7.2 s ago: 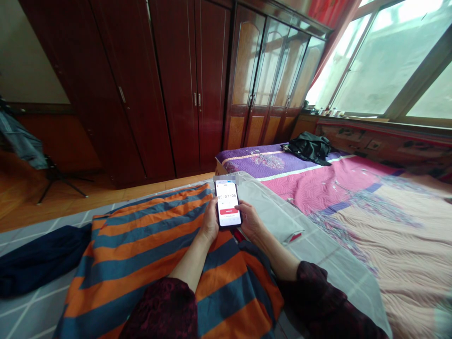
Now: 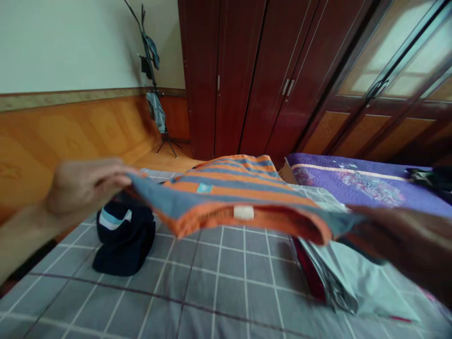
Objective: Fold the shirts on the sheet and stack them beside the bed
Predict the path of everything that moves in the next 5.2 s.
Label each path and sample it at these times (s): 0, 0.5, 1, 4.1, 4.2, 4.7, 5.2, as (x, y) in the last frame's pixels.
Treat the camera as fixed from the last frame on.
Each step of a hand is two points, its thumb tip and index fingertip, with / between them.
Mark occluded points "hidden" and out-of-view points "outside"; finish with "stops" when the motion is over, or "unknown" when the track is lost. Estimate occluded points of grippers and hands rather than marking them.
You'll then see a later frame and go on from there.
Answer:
orange and blue striped T-shirt: (233, 188) (228, 229) (225, 253) (229, 264) (230, 265) (232, 267) (229, 274)

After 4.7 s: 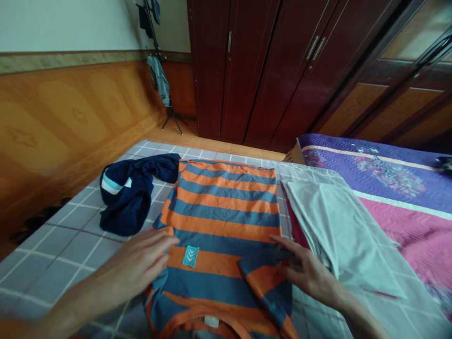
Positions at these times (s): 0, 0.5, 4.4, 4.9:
orange and blue striped T-shirt: (225, 235) (222, 241) (228, 227) (220, 212)
left hand: (167, 258)/(178, 253) outside (188, 164)/(190, 166) (179, 153)/(182, 152)
right hand: (285, 267)/(268, 246) (333, 277)/(327, 274) (292, 248)/(288, 235) (255, 205)/(253, 199)

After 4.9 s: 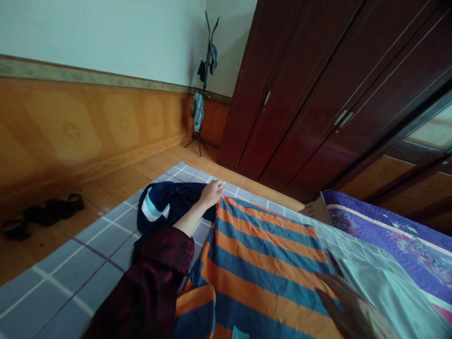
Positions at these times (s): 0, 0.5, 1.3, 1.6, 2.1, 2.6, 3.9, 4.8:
orange and blue striped T-shirt: (261, 278) (248, 272) (245, 276) (244, 277) (246, 276) (246, 271) (266, 309) (271, 312)
navy garment with light stripe: (166, 205) (164, 226) (156, 225) stops
left hand: (222, 189)/(224, 188) (170, 190)/(173, 190) (196, 229)/(198, 231) (211, 265)/(203, 257) (201, 259)/(195, 259) (184, 251)/(180, 263) outside outside
right hand: (321, 290)/(312, 276) (219, 196)/(221, 191) (228, 190)/(231, 191) (221, 195)/(224, 197) (219, 193)/(221, 193) (215, 192)/(219, 191) outside outside

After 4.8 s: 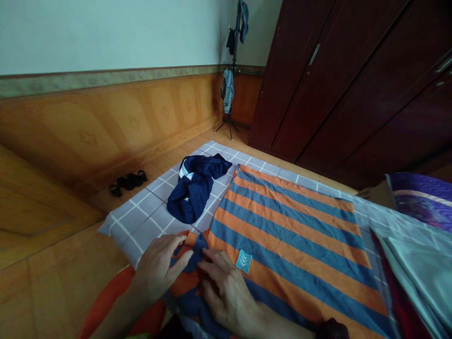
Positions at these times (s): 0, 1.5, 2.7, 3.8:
orange and blue striped T-shirt: (282, 250) (300, 255) (290, 252) (276, 260)
left hand: (185, 252)/(187, 244) (237, 234)/(235, 225) (241, 289)/(242, 250) outside

